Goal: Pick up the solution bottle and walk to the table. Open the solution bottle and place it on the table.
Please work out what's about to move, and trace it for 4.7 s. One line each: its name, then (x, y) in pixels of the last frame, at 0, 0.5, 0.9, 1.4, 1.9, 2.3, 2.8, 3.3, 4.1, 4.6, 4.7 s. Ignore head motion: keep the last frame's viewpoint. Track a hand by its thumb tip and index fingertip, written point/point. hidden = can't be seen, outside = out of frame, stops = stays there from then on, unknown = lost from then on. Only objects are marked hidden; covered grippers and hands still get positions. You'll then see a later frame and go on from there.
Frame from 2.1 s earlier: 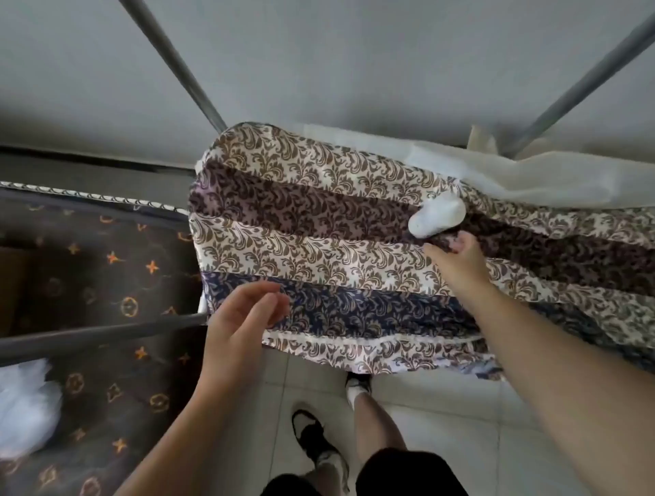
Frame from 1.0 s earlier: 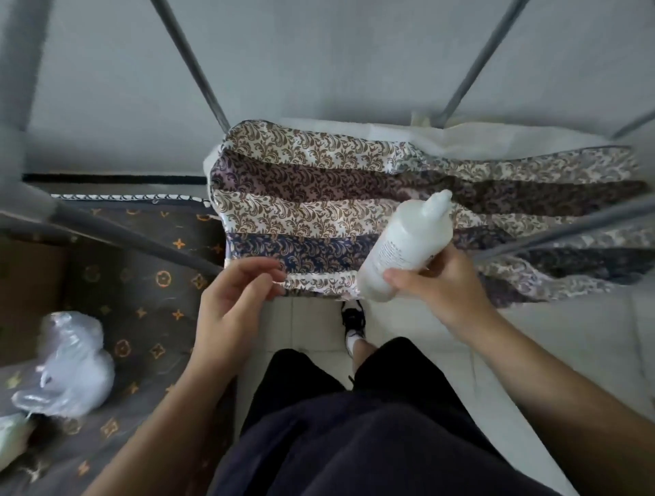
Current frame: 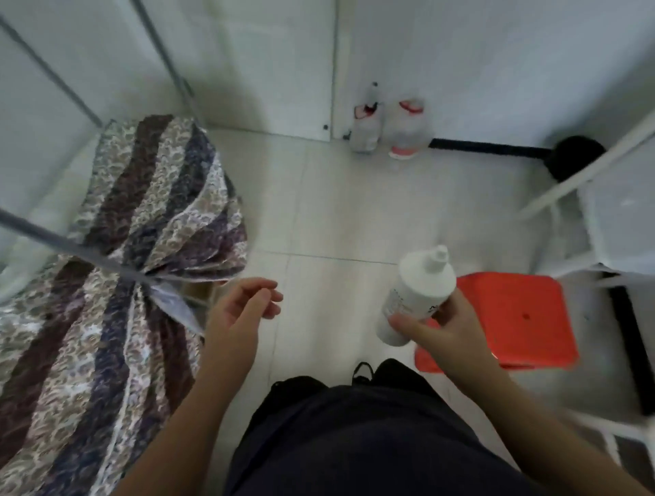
white solution bottle: (416, 297) outside outside outside outside outside outside outside outside outside outside
small white bottle cap: (439, 256) outside outside outside outside outside outside outside outside hidden hidden
left hand: (263, 293)/(276, 289) (462, 315)/(476, 321) (622, 404)/(635, 416) outside outside outside outside outside outside outside outside
right hand: (391, 320)/(408, 277) (609, 454)/(640, 429) outside outside outside outside outside outside outside outside outside

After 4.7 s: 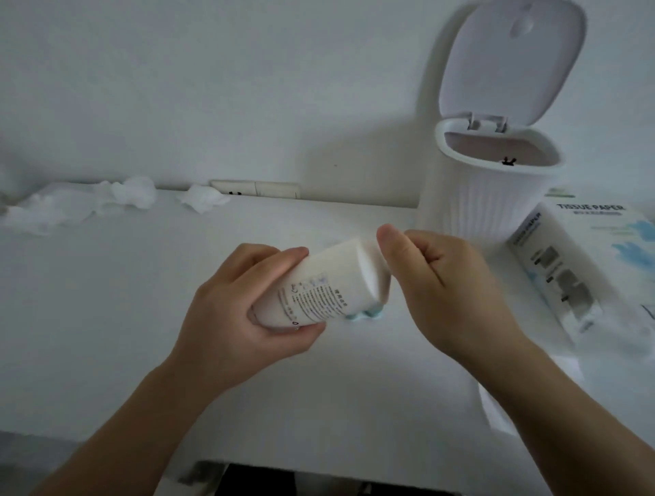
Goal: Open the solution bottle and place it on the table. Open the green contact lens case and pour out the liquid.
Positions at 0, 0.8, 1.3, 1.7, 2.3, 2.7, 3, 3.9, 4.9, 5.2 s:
white solution bottle: (322, 285) (322, 331) (334, 291) (327, 287) (319, 290) (277, 235) (258, 204) (265, 202) stops
small white bottle cap: hidden hidden (408, 267) (405, 253) (387, 259) (438, 246) (439, 269) hidden (435, 271) (435, 271)
white base of green lens case: (363, 315) (363, 315) (363, 315) (363, 315) (363, 315) (363, 315) (363, 315) (363, 315) (360, 325) (362, 328)
green lens case lid: (374, 311) (374, 311) (374, 311) (374, 311) (374, 311) (374, 311) (374, 311) (374, 311) (372, 323) (373, 325)
left hand: (320, 325)/(300, 257) (309, 388)/(322, 304) (324, 336)/(333, 268) (320, 335)/(327, 265) (315, 336)/(321, 266) (280, 267)/(273, 220) (271, 228)/(253, 196) (300, 246)/(287, 223) (356, 330)/(354, 311) (356, 335)/(353, 316)
right hand: (386, 230)/(418, 285) (394, 258)/(440, 302) (400, 259)/(404, 266) (393, 266)/(387, 253) (384, 258)/(381, 256) (430, 255)/(435, 243) (439, 269)/(433, 265) (391, 295)/(390, 281) (361, 329)/(381, 324) (363, 330)/(388, 331)

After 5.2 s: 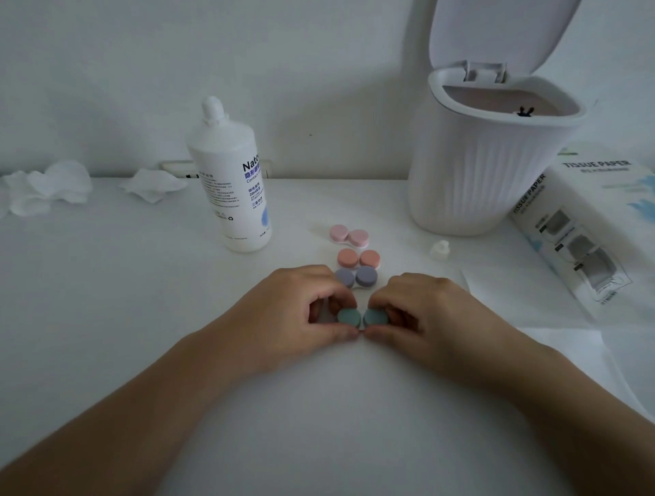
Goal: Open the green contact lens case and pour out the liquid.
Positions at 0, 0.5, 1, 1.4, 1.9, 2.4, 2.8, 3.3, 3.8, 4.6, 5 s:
green lens case lid: (376, 318) (377, 325) (381, 322) (378, 324) (379, 324) (387, 314) (419, 267) (410, 271) stops
green lens case lid: (349, 317) (351, 324) (350, 323) (352, 324) (352, 324) (352, 325) stops
left hand: (358, 333)/(352, 311) (360, 340)/(355, 321) (363, 346)/(356, 319) (363, 344)/(355, 319) (361, 343)/(358, 319) (360, 342)/(354, 318) (360, 342)/(357, 319) (361, 345)/(355, 321) (366, 346)/(360, 318) (387, 350)/(358, 309) (367, 351)/(367, 314)
right hand: (365, 326)/(393, 323) (370, 330)/(383, 329) (362, 330)/(377, 313) (367, 333)/(377, 316) (388, 336)/(361, 315) (385, 319)/(372, 305) (413, 275)/(420, 262) (412, 275)/(414, 265) (375, 338)/(377, 320) (374, 339)/(386, 330) (375, 340)/(386, 330)

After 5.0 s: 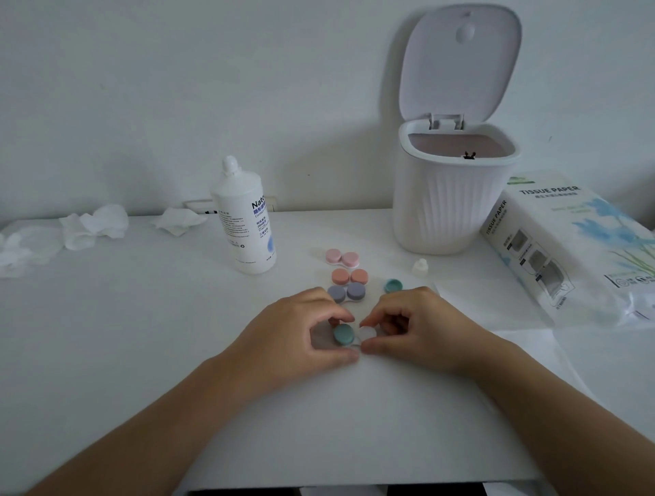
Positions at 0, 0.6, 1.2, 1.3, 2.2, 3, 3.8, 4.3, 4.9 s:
white base of green lens case: (356, 335) (356, 335) (357, 335) (357, 335) (354, 339) (355, 338) (355, 339) (346, 317) (377, 160)
green lens case lid: (344, 333) (344, 333) (344, 332) (345, 332) (302, 289) stops
white tissue sheet: (527, 345) (527, 345) (527, 345) (527, 345) (527, 345) (527, 345) (526, 366) (484, 317) (476, 309)
left hand: (355, 353)/(355, 322) (342, 344)/(357, 320) (362, 342)/(356, 327) (363, 345)/(353, 330) (308, 296)/(305, 283) (351, 354)/(348, 328) (349, 352)/(349, 336) (339, 328)/(340, 318) (368, 164)/(365, 156)
right hand: (362, 344)/(371, 335) (363, 344)/(371, 335) (358, 344)/(370, 336) (359, 345)/(368, 336) (363, 344)/(367, 335) (362, 343)/(361, 330) (485, 334)/(473, 307) (494, 284)/(498, 297) (485, 292)/(479, 286)

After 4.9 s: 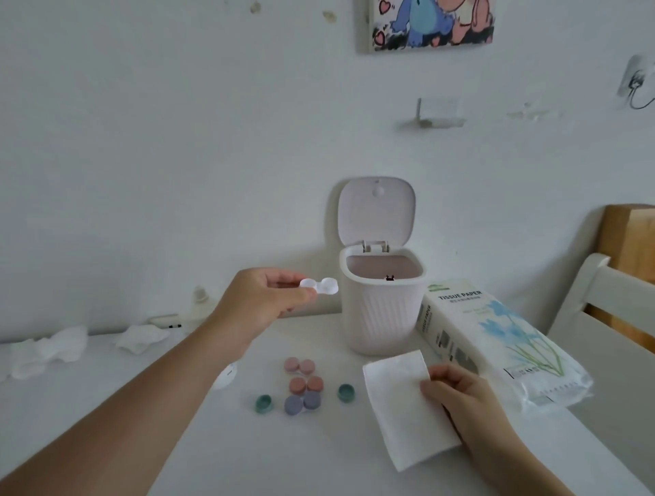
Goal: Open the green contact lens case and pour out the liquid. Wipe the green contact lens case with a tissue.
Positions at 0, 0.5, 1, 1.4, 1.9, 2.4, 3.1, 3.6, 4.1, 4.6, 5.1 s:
white base of green lens case: (319, 286) (353, 242) (362, 248) (380, 247) hidden hidden (344, 298) (301, 364) (304, 368) (308, 373) (312, 378)
white tissue sheet: (409, 409) (412, 390) (411, 393) (414, 392) (410, 395) (412, 398) (422, 351) (303, 355) (300, 373) (313, 383) (315, 364)
left hand: (313, 290)/(310, 283) (350, 248)/(349, 238) (361, 242)/(364, 248) (355, 234)/(360, 246) (359, 240)/(367, 250) (361, 242)/(369, 251) (335, 310)/(338, 297) (301, 377)/(300, 357) (291, 379)/(299, 349) (310, 387)/(316, 361) (320, 387)/(304, 380)
right hand: (422, 390)/(414, 385) (427, 393)/(424, 387) (426, 394)/(423, 387) (422, 388)/(424, 386) (420, 390)/(411, 379) (419, 392)/(411, 384) (442, 341)/(435, 342) (334, 355)/(322, 358) (313, 375)/(310, 372) (315, 374)/(315, 392) (326, 355)/(316, 377)

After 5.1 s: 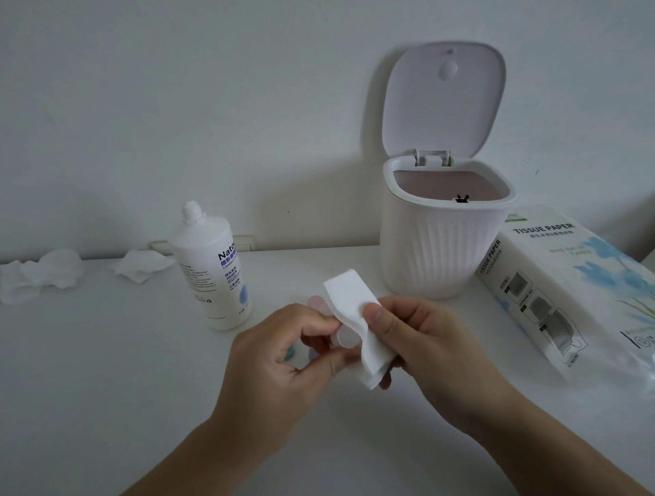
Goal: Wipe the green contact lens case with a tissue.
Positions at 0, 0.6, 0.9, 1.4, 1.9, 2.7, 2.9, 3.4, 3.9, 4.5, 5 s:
white base of green lens case: (348, 335) (344, 336) (341, 333) (334, 330) (343, 342) (324, 337) (334, 336) (336, 344) (339, 339) (337, 333) (341, 347)
white tissue sheet: (360, 325) (360, 328) (365, 310) (366, 342) (371, 343) (392, 318) (385, 315) (374, 351) (385, 341) (372, 346) (380, 348)
left hand: (360, 348)/(336, 337) (360, 351)/(346, 330) (359, 351)/(343, 331) (349, 349)/(343, 319) (363, 354)/(339, 333) (326, 335)/(345, 292) (336, 346)/(339, 308) (350, 363)/(331, 329) (343, 356)/(348, 322) (336, 346)/(346, 311) (349, 358)/(345, 330)
right hand: (367, 304)/(351, 330) (368, 308)/(349, 331) (381, 297)/(361, 295) (361, 324)/(351, 337) (364, 319)/(347, 340) (391, 313)/(394, 312) (385, 309)/(382, 312) (354, 331)/(342, 331) (368, 314)/(355, 320) (362, 329)/(341, 335) (362, 330)/(347, 350)

